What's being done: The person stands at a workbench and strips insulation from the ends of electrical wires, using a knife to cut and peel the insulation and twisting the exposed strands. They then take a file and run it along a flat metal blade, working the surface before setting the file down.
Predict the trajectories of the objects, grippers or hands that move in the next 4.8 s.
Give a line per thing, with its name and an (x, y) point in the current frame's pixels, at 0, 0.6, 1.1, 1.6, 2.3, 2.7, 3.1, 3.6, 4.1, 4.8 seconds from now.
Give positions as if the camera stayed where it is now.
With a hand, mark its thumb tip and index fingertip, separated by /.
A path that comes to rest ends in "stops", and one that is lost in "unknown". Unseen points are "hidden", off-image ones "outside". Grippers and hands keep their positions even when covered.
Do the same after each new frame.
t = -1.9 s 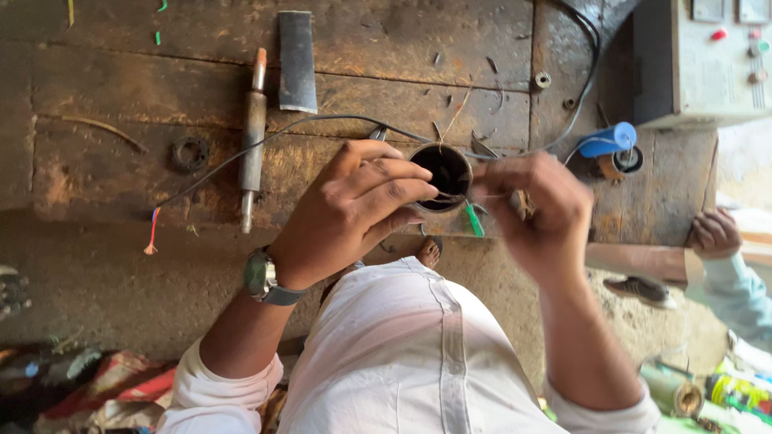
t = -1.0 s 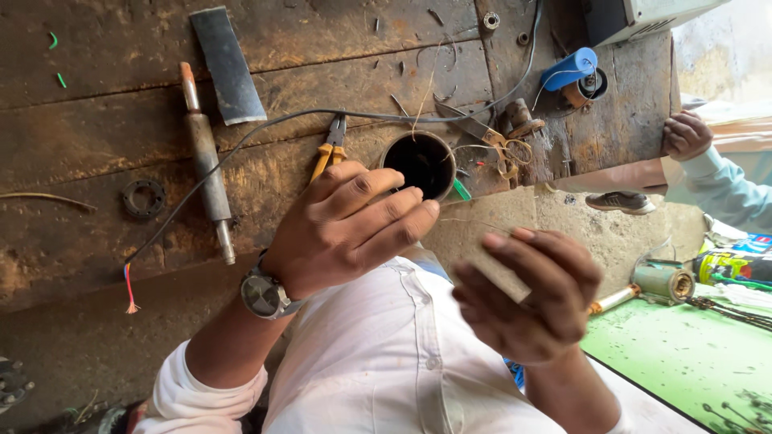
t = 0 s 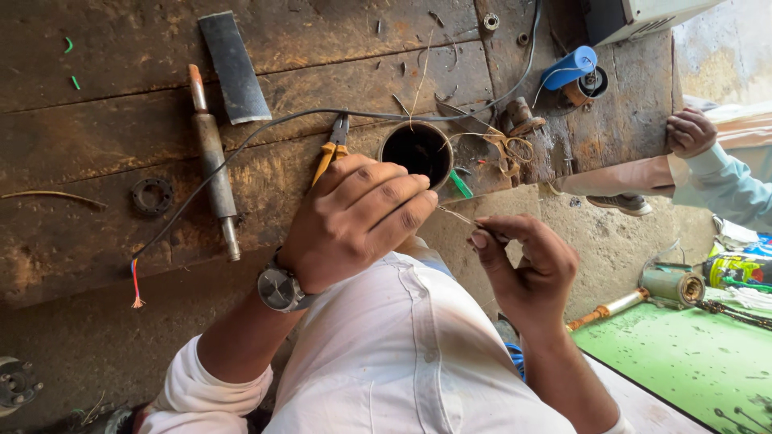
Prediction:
dark metal knife blade: hidden hidden hidden hidden hidden hidden hidden hidden (276, 52) (357, 142)
thin copper motor lead wires: (454, 213) (441, 209) (442, 205) (434, 190) stops
left hand: (411, 210)/(427, 194) (453, 176)/(453, 161) (428, 177)/(439, 169) (299, 126)/(291, 106) (111, 170)/(87, 160) (203, 190)/(149, 165) (181, 194)/(126, 177) (189, 181)/(161, 166) (307, 83)/(318, 72) (256, 81)/(260, 78)
right hand: (477, 234)/(485, 223) (465, 226)/(475, 206) (456, 225)/(464, 213) (558, 219)/(585, 190) (645, 223)/(629, 192) (620, 225)/(618, 219) (611, 209)/(612, 204) (587, 193)/(587, 186) (596, 211)/(597, 201) (632, 204)/(625, 199)

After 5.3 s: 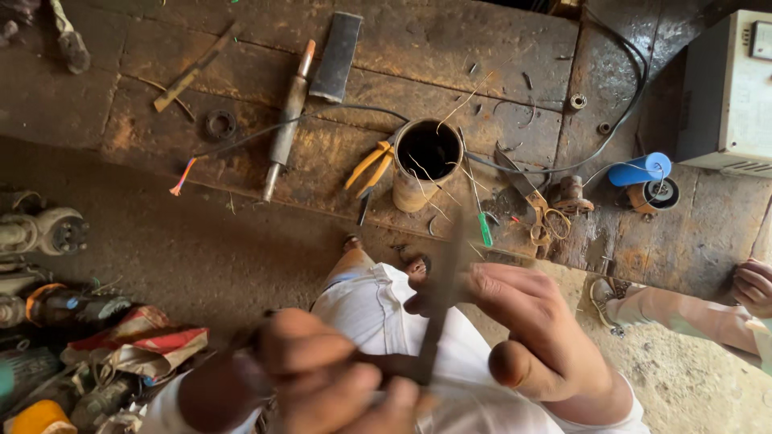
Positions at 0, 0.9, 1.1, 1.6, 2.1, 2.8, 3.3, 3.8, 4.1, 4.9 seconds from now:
dark metal knife blade: (442, 295) (512, 314) (515, 305) (523, 292) (545, 283) (535, 214) (556, 206) (557, 216) (548, 219) (550, 234)
thin copper motor lead wires: (428, 184) (432, 212) (435, 209) (445, 213) (443, 204) (451, 184) (453, 181) (452, 180) (457, 182) (464, 190)
left hand: (428, 373)/(407, 393) (421, 214)/(431, 199) (419, 198)/(429, 184) (436, 232)/(482, 128) (427, 227)/(438, 122) (440, 194)/(451, 179) (441, 194)/(449, 180) (439, 192)/(446, 178) (439, 178)/(443, 179) (463, 206)/(478, 157)
right hand: (492, 362)/(442, 293) (460, 314)/(491, 288) (451, 275)/(491, 254) (462, 265)/(487, 246) (485, 251)/(499, 240) (471, 209)/(478, 200) (497, 210)/(496, 196) (492, 210)/(497, 199) (494, 206)/(499, 196) (494, 215)/(501, 204)

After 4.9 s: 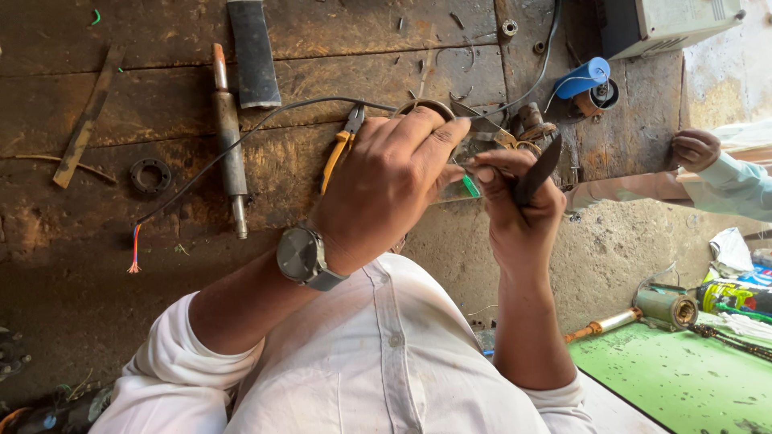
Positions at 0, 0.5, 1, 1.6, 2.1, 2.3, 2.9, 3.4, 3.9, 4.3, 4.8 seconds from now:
dark metal knife blade: (539, 170) (542, 165) (539, 173) (539, 151) (547, 174) (545, 193) (538, 189) (533, 200) (535, 202) (453, 202) (459, 185)
thin copper motor lead wires: (466, 163) (465, 157) (461, 148) (460, 135) (463, 149) (465, 168) (462, 168) (461, 176) (460, 172) (446, 177) (452, 177)
left hand: (462, 176)/(463, 123) (453, 170)/(454, 152) (449, 151)/(450, 141) (457, 145)/(442, 133) (446, 159)/(447, 135) (442, 179)/(451, 157) (429, 185)/(445, 163) (440, 182)/(448, 161) (447, 177)/(445, 163) (434, 180)/(430, 170) (439, 192)/(440, 167)
right hand: (482, 170)/(485, 157) (479, 164)/(482, 153) (468, 160)/(476, 149) (472, 143)/(478, 134) (477, 159)/(485, 148) (475, 179)/(482, 169) (470, 186)/(479, 174) (468, 196)/(478, 187) (542, 212)/(537, 178) (458, 217)/(459, 178) (456, 208)/(453, 174)

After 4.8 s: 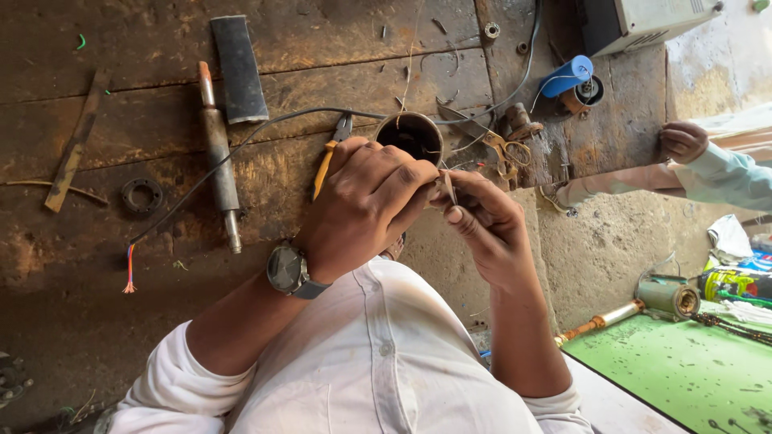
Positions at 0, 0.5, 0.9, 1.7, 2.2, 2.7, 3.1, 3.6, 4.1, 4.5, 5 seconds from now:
dark metal knife blade: (449, 189) (452, 186) (460, 202) (468, 168) (459, 184) (505, 252) (467, 182) (462, 191) (499, 198) (474, 168) (748, 259)
thin copper motor lead wires: (442, 182) (450, 185) (452, 189) (461, 183) (468, 205) (463, 186) (451, 185) (468, 198) (481, 196) (477, 196) (449, 178)
left hand: (429, 198)/(428, 173) (432, 189)/(434, 169) (425, 191)/(441, 172) (427, 188)/(435, 166) (434, 201)/(446, 186) (435, 182)/(436, 177) (427, 184)/(433, 175) (428, 189)/(445, 175) (428, 187)/(446, 172) (426, 187)/(445, 170) (417, 172)/(430, 164)
right hand: (448, 212)/(443, 178) (446, 209)/(452, 171) (451, 220)/(465, 187) (441, 193)/(461, 145) (451, 210)/(453, 161) (497, 264)/(488, 214) (476, 216)/(459, 167) (462, 233)/(464, 189) (501, 217)/(512, 172) (462, 191)/(471, 145) (697, 275)/(682, 245)

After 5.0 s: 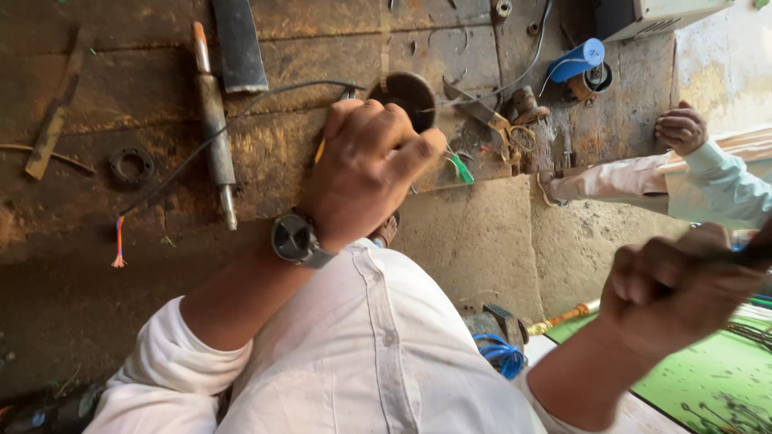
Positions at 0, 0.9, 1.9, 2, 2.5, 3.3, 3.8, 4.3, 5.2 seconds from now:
dark metal knife blade: (750, 251) (460, 170) (484, 181) (473, 171) (460, 164) (466, 204) (462, 181) (503, 180) (491, 181)
thin copper motor lead wires: (457, 159) (458, 178) (463, 175) (466, 179) (465, 180) (466, 164) (467, 161) (471, 175) (473, 149)
left hand: (424, 151)/(438, 143) (436, 157)/(444, 146) (454, 165)/(445, 158) (441, 163)/(442, 155) (439, 162)/(443, 156) (460, 163)/(445, 157) (443, 162)/(450, 154) (456, 164)/(445, 157) (467, 165)/(447, 159)
right hand: (698, 265)/(686, 235) (447, 198)/(467, 154) (483, 194)/(496, 158) (453, 188)/(479, 145) (448, 181)/(461, 136) (465, 230)/(484, 162) (444, 205)/(469, 177) (483, 186)/(510, 142) (528, 249)/(527, 219)

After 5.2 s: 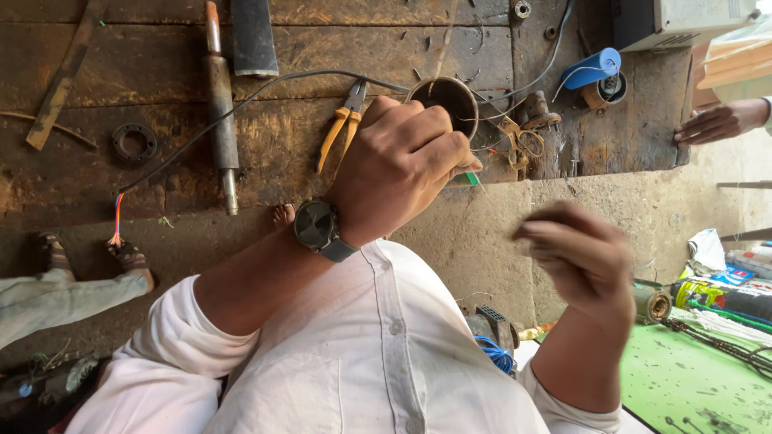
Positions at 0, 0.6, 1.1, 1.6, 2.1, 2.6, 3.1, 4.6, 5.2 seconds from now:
dark metal knife blade: (497, 184) (489, 185) (483, 177) (497, 218) (552, 243) (489, 148) (534, 116) hidden hidden
black cable with red and blue wire ends: (326, 71) (326, 71) (326, 71) (326, 71) (326, 71) (326, 71) (326, 71) (290, 61) (287, 58)
thin copper motor lead wires: (482, 151) (483, 164) (486, 165) (495, 173) (492, 173) (491, 176) (474, 145) (489, 141) (489, 141)
left hand: (475, 166)/(455, 159) (465, 158)/(461, 153) (459, 159)/(466, 151) (465, 161)/(470, 152) (467, 161)/(472, 152) (458, 156)/(449, 148) (458, 140)/(450, 121) (102, 191)/(97, 191) (346, 179)/(324, 159)
right hand: (529, 256)/(531, 225) (484, 212)/(487, 163) (471, 209)/(485, 169) (497, 238)/(514, 186) (542, 230)/(568, 191) (472, 173)/(492, 136) (526, 149)/(539, 111) (479, 163)/(481, 146) (501, 219)/(500, 208)

